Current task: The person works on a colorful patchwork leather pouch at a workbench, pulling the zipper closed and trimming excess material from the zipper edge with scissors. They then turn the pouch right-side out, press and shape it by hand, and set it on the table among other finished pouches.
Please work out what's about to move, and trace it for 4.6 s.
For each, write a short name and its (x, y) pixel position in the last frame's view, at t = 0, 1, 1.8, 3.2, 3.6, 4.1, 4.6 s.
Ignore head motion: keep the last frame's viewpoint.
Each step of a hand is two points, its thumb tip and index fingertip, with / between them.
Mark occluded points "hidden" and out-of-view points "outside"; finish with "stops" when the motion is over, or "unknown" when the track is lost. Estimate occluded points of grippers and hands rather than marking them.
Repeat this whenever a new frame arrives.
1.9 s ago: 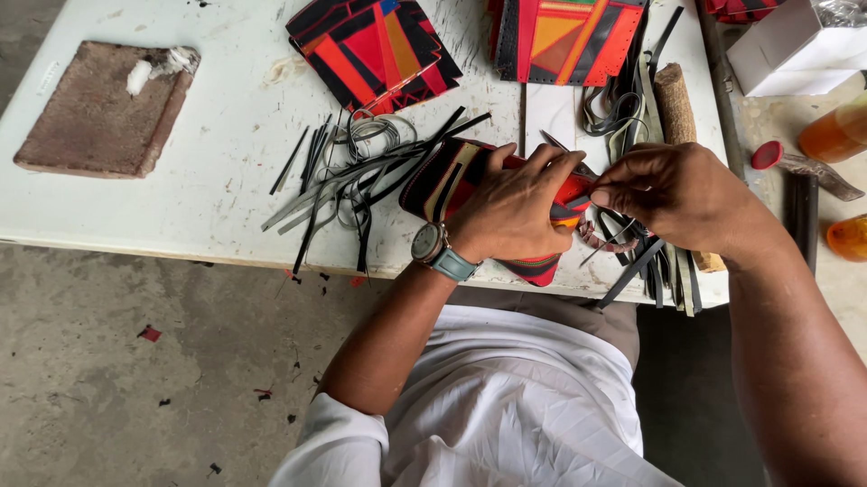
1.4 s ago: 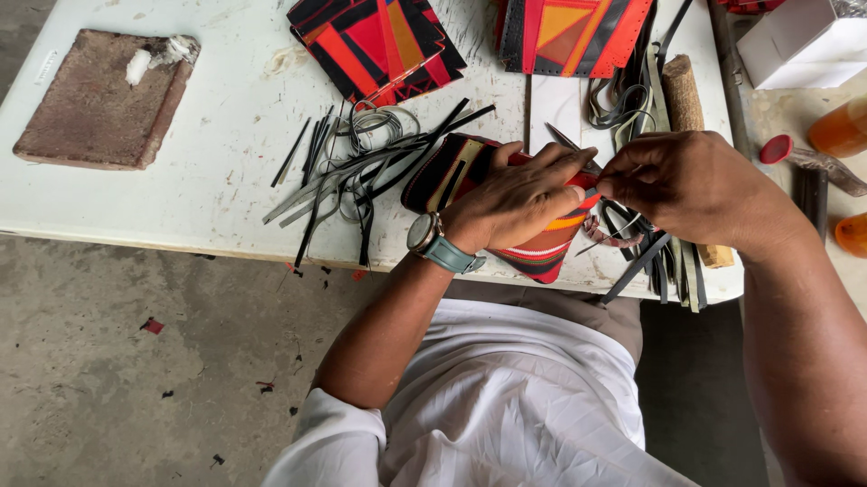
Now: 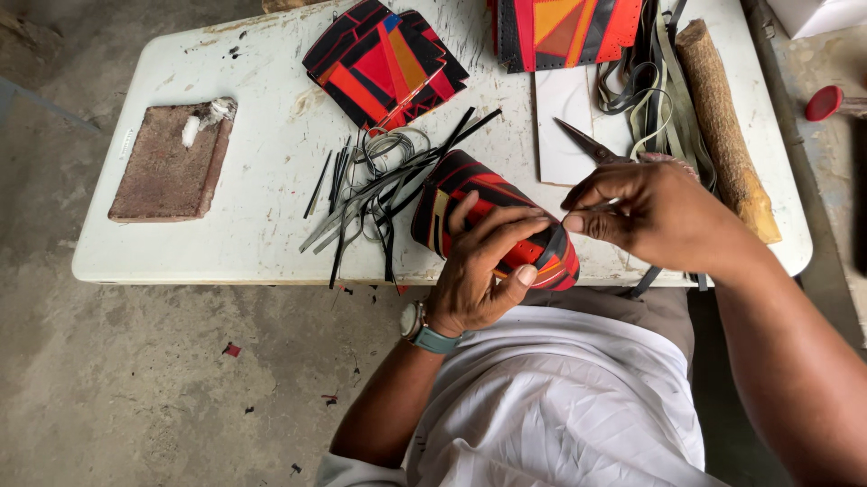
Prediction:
red and black patchwork leather pouch: (496, 214) (502, 206) (551, 208) (520, 201) stops
short black leather strip: (553, 243) (533, 264) (602, 206) (562, 268) (552, 270) (541, 275) (533, 275)
left hand: (536, 272)/(542, 221) (502, 294)/(516, 244) (580, 184)/(604, 180) (544, 282)/(546, 233) (535, 292)/(532, 245) (523, 290)/(523, 255) (530, 287)/(524, 245)
right hand: (567, 221)/(567, 196) (566, 288)/(532, 237) (646, 194)/(623, 198) (591, 279)/(593, 269) (577, 264)/(579, 256) (558, 269)/(565, 260) (544, 265)/(565, 263)

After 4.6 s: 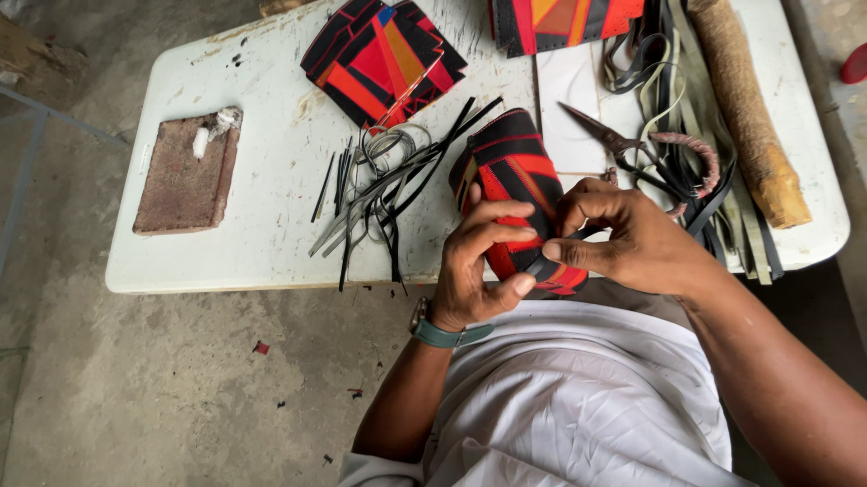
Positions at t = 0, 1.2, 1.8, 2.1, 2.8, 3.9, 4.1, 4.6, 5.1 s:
red and black patchwork leather pouch: (523, 196) (496, 158) (507, 112) (514, 103) (513, 107) (533, 190) (540, 187) (542, 188) (543, 177)
short black leather strip: (539, 268) (491, 177) (519, 170) (528, 161) (533, 157) hidden hidden hidden hidden
scissors with wrapped handle: (631, 146) (666, 125) (593, 265) (593, 253) (583, 238) (635, 150) stops
left hand: (535, 282)/(528, 238) (482, 197)/(459, 129) (524, 184)/(472, 139) (533, 176)/(478, 129) (536, 175)/(486, 127) (475, 260)/(492, 171) (477, 214)/(499, 173) (492, 215)/(497, 177) (536, 233)/(476, 167)
right hand: (550, 257)/(573, 253) (663, 160)/(667, 113) (597, 300)/(604, 262) (587, 287)/(608, 240) (579, 275)/(601, 227) (512, 268)/(527, 165) (509, 268)/(526, 169) (504, 271)/(525, 178) (515, 264)/(525, 179)

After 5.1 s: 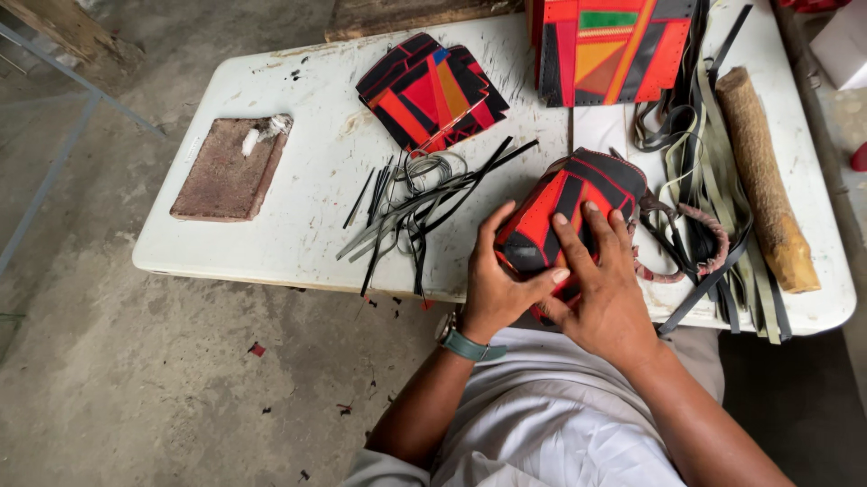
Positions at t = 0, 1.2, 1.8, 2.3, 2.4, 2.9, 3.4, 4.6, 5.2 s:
red and black patchwork leather pouch: (572, 219) (570, 284) (543, 311) (528, 316) (532, 313) (532, 309) (549, 300) (555, 309) (557, 323)
left hand: (560, 269)/(511, 202) (550, 270)/(599, 267) (544, 270)/(589, 265) (537, 267)/(581, 259) (534, 267)/(578, 259) (533, 267)/(577, 258) (550, 260)/(595, 253) (586, 278)/(631, 274) (595, 282)/(640, 280)
right hand: (534, 296)/(555, 219) (652, 297)/(660, 174) (699, 266)/(620, 221) (658, 264)/(604, 240) (656, 262)/(604, 235) (655, 257)/(624, 215) (686, 243)/(619, 220) (689, 242)/(622, 188) (672, 291)/(652, 201)

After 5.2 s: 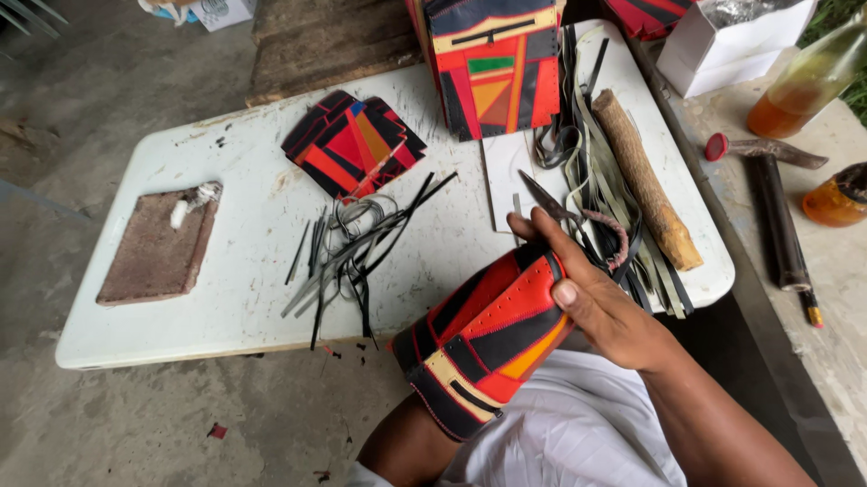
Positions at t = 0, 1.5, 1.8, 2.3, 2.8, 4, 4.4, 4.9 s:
red and black patchwork leather pouch: (485, 335) (470, 301) (464, 297) (508, 252) (480, 226) (506, 234) (492, 209) (576, 257)
left hand: (513, 292)/(553, 282) (476, 265)/(511, 251) (496, 266)/(532, 259) (395, 265)/(424, 253) (450, 279)/(445, 275) (537, 296)/(543, 291) (506, 278)/(443, 131) (564, 343)/(567, 244)
right hand: (563, 287)/(542, 212) (570, 265)/(546, 219) (546, 298)/(543, 190) (549, 256)/(564, 202) outside/(569, 449) (538, 224)/(514, 212) (524, 206)/(506, 199) (539, 200)/(515, 194)

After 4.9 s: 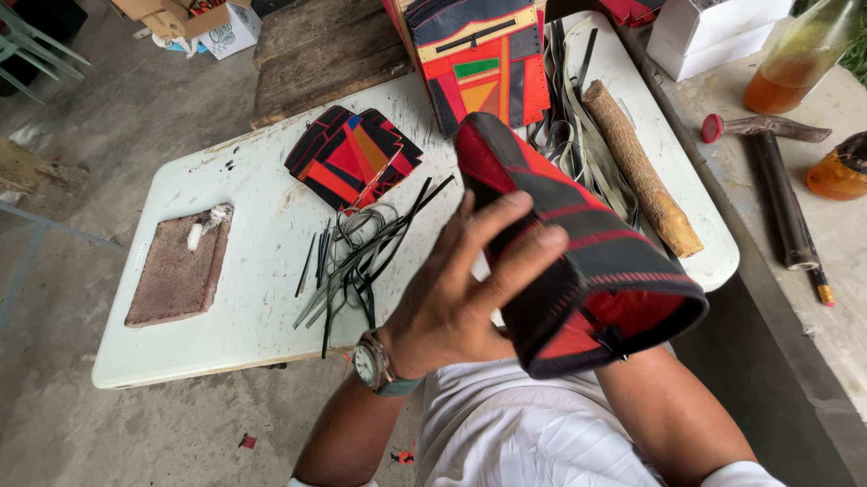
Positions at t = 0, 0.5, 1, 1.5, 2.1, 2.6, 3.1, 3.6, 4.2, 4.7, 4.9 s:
red and black patchwork leather pouch: (569, 250) (553, 246) (475, 225) (457, 250) (476, 247) (479, 285) (479, 285) (479, 285) (463, 259) (454, 271) (460, 271)
long black leather strip: hidden hidden hidden hidden (570, 107) (572, 118) (673, 59) (718, 308) (557, 248) (491, 277) (493, 282)
left hand: (555, 336)/(542, 237) (528, 313)/(489, 198) (474, 289)/(418, 216) (442, 312)/(432, 295) (462, 245)/(432, 236) (558, 113)/(567, 96) (537, 127)/(528, 130) (441, 308)/(415, 340) (440, 276)/(450, 269) (426, 304)/(447, 306) (424, 303)/(443, 312)
right hand: (536, 196)/(512, 192) (542, 214)/(517, 214) (532, 228)/(510, 233) (574, 155)/(599, 133) (593, 97)/(589, 105) (585, 122)/(582, 133) (799, 58)/(771, 70) (847, 154)/(832, 144) (544, 264)/(544, 254) (485, 291)/(487, 283) (481, 299)/(484, 290)

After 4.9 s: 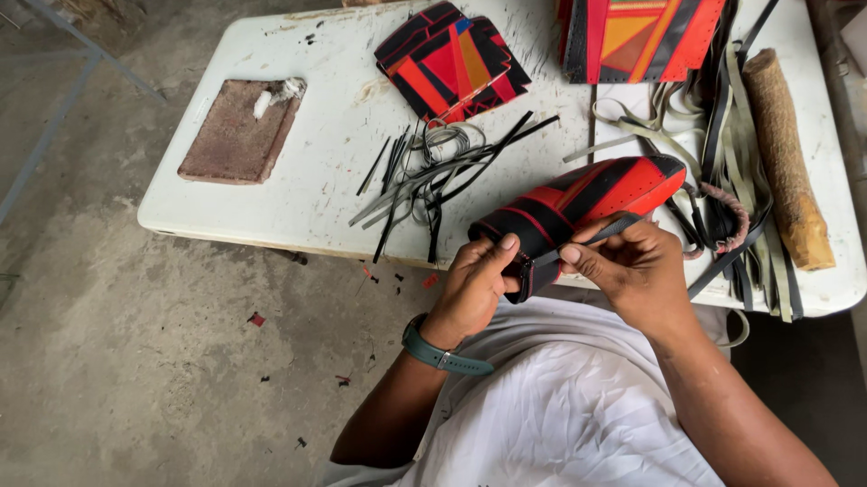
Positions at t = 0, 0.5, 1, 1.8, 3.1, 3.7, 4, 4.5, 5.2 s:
red and black patchwork leather pouch: (576, 214) (573, 211) (571, 217) (580, 223) (567, 238) (568, 247) (571, 251) (579, 254) (574, 259)
long black leather strip: (589, 238) (593, 239) (596, 230) (614, 233) (605, 247) (620, 247) (628, 237) (645, 234) (641, 237)
left hand: (506, 238)/(522, 254) (505, 245)/(531, 251) (523, 269)/(526, 250) (549, 274)/(547, 257) (548, 293)/(556, 252) (553, 303)/(571, 257) (540, 304)/(554, 256) (546, 308)/(558, 264) (542, 314)/(554, 273)
right hand: (571, 252)/(577, 243) (567, 254)/(571, 245) (606, 227)/(618, 211) (621, 228)/(632, 208) (606, 249)/(619, 229) (625, 243)/(639, 225) (658, 215)/(659, 200) (709, 189)/(694, 189) (704, 190)/(702, 188)

